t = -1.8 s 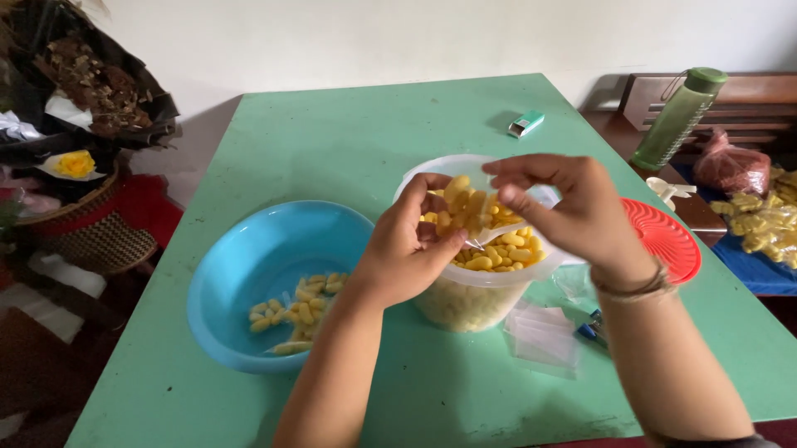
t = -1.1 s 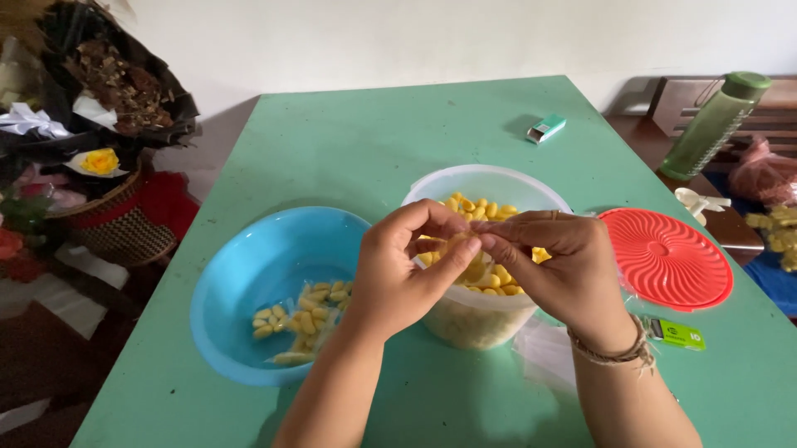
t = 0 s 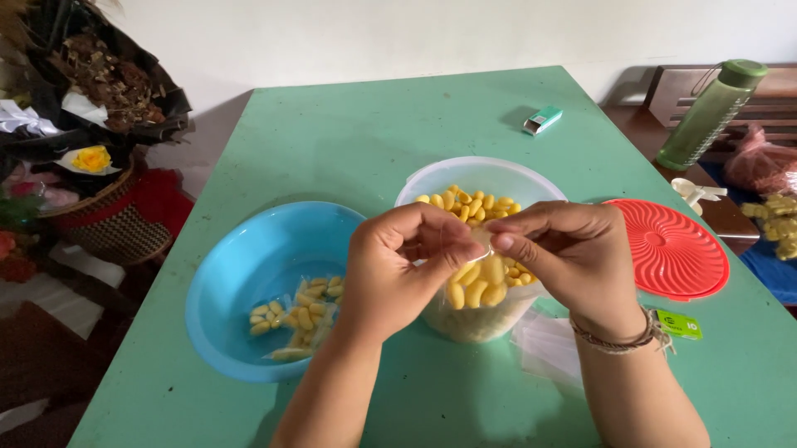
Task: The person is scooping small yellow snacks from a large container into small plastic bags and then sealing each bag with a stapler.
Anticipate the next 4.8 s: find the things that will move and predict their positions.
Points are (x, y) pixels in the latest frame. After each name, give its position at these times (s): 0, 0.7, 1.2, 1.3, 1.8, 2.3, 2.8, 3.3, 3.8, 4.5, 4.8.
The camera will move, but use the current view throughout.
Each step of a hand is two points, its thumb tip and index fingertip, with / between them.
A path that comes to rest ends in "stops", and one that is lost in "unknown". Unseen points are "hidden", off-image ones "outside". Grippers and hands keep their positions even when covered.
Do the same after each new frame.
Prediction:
small clear bag of yellow snacks: (477, 276) (490, 280) (499, 291) (501, 293) (490, 293) (479, 273) (478, 280) (485, 280) (490, 298) (488, 294) (499, 296)
left hand: (482, 243)/(469, 234) (462, 230)/(468, 211) (462, 238)/(473, 225) (463, 241)/(474, 230) (472, 252)/(472, 242) (462, 243)/(463, 220) (463, 247)/(466, 240) (460, 239)/(467, 242) (461, 255)/(468, 261) (479, 274)/(485, 257) (486, 277)/(496, 263)
right hand: (487, 241)/(492, 227) (505, 229)/(507, 215) (520, 236)/(527, 228) (520, 237)/(531, 234) (532, 240)/(530, 248) (513, 238)/(519, 228) (514, 248)/(514, 235) (528, 237)/(522, 247) (529, 249)/(520, 256) (509, 276)/(509, 259) (510, 273)/(511, 270)

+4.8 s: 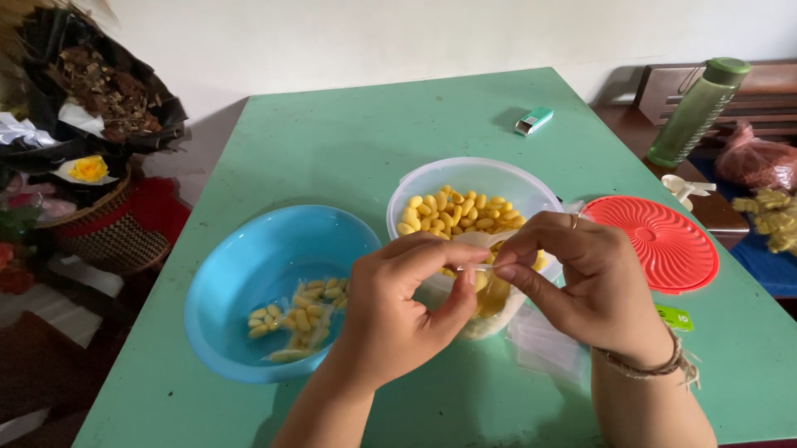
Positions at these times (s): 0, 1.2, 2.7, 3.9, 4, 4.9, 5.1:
small clear bag of yellow snacks: (488, 289) (492, 268) (461, 275) (482, 304) (480, 305) (467, 309) (467, 308)
blue and metal stapler: hidden hidden (628, 354) (591, 311) (579, 312) (564, 319) (560, 315)
left hand: (474, 270)/(484, 257) (480, 265)/(473, 250) (464, 249)/(459, 251) (515, 291)/(509, 293) (518, 293)/(512, 297) (517, 304)/(513, 297) (518, 300)/(516, 295)
right hand: (499, 267)/(500, 264) (523, 261)/(531, 267) (682, 253)/(706, 218) (585, 355)/(561, 282) (559, 356)/(544, 278) (533, 359)/(518, 297) (534, 348)/(521, 293)

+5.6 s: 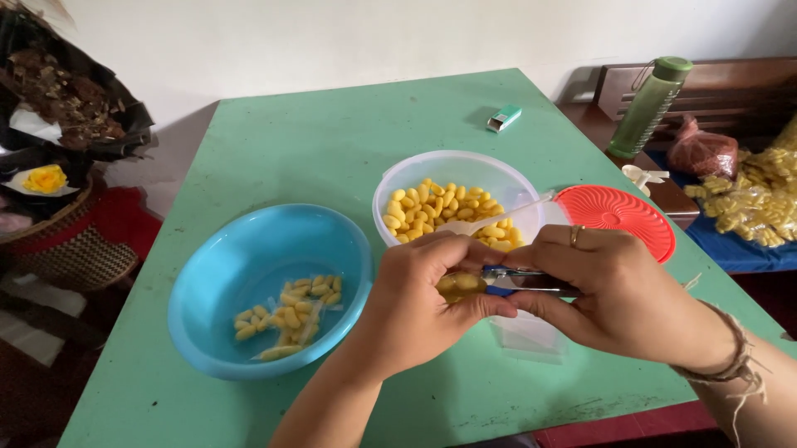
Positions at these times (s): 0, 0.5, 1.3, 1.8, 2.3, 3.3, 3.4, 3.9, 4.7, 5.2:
small clear bag of yellow snacks: (458, 284) (451, 256) (456, 185) (446, 188) (471, 206) (485, 232) (482, 236) (432, 199) (441, 359) (452, 352)
blue and metal stapler: (529, 283) (561, 228) (552, 211) (509, 234) (512, 242) (503, 243) (502, 243) (534, 217) (508, 345) (470, 367)
left hand: (517, 312)/(496, 262) (472, 255)/(454, 199) (480, 239)/(457, 199) (465, 225)/(435, 191) (481, 243)/(448, 204) (506, 275)/(485, 224) (510, 270)/(487, 225) (450, 226)/(430, 190) (464, 375)/(430, 329) (486, 373)/(478, 366)
right hand: (515, 303)/(493, 259) (541, 249)/(510, 234) (489, 215)/(492, 227) (524, 204)/(490, 224) (543, 188)/(528, 233) (535, 196)/(526, 242) (534, 198)/(523, 242) (605, 175)/(504, 225) (529, 313)/(480, 330) (500, 367)/(472, 350)

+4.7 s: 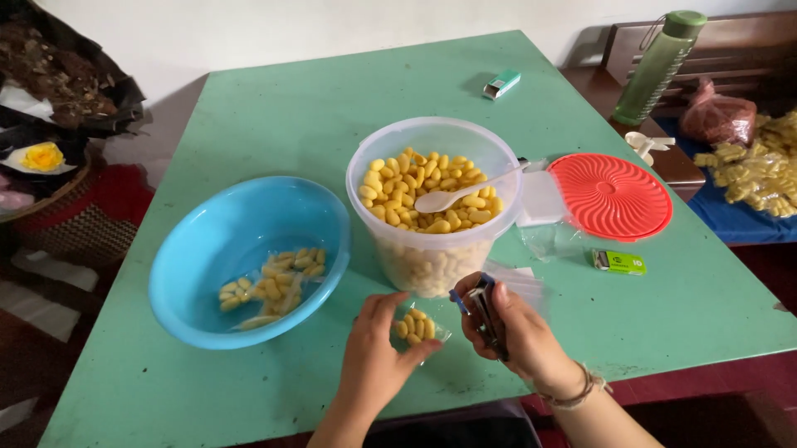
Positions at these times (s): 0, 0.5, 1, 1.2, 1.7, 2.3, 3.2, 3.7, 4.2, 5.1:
blue and metal stapler: (483, 314) (446, 334) (405, 338) (405, 355) (419, 376) (424, 383) (431, 389) (433, 392) (436, 393) (452, 400)
strip of staples: hidden hidden hidden hidden hidden hidden hidden (610, 259) (570, 290) hidden
left hand: (441, 343)/(409, 299) (460, 341)/(454, 334) (353, 328)/(370, 322) (348, 321)/(364, 312) (389, 313)/(412, 311) (412, 338)/(413, 324) (425, 356)/(422, 335) (427, 361)/(431, 335) (431, 361)/(433, 338) (449, 367)/(445, 345)
right hand: (501, 281)/(454, 298) (468, 334)/(444, 318) (483, 341)/(480, 344) (547, 301)/(544, 299) (610, 267)/(605, 253) (596, 276)/(591, 268) (592, 288)/(598, 273) (585, 269)/(591, 271) (577, 286)/(563, 281) (500, 332)/(499, 318)

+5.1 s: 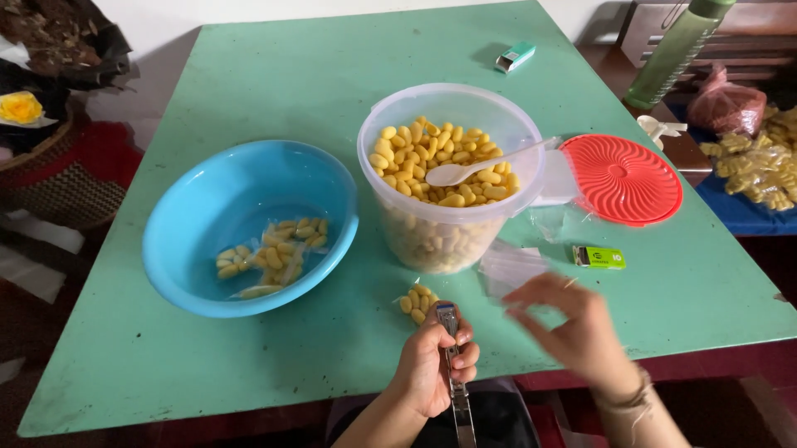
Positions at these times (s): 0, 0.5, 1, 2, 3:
blue and metal stapler: (456, 376) (449, 372) (446, 363) (458, 380) (453, 378)
strip of staples: hidden hidden (559, 281) (464, 342) (454, 325)
left hand: (454, 343)/(450, 322) (444, 349)/(446, 313) (442, 340)/(440, 303) (465, 361)/(471, 305) (457, 361)/(466, 306)
right hand: (509, 310)/(508, 296) (513, 308)/(508, 290) (560, 290)/(556, 283) (467, 324)/(473, 339) (481, 336)/(458, 353)

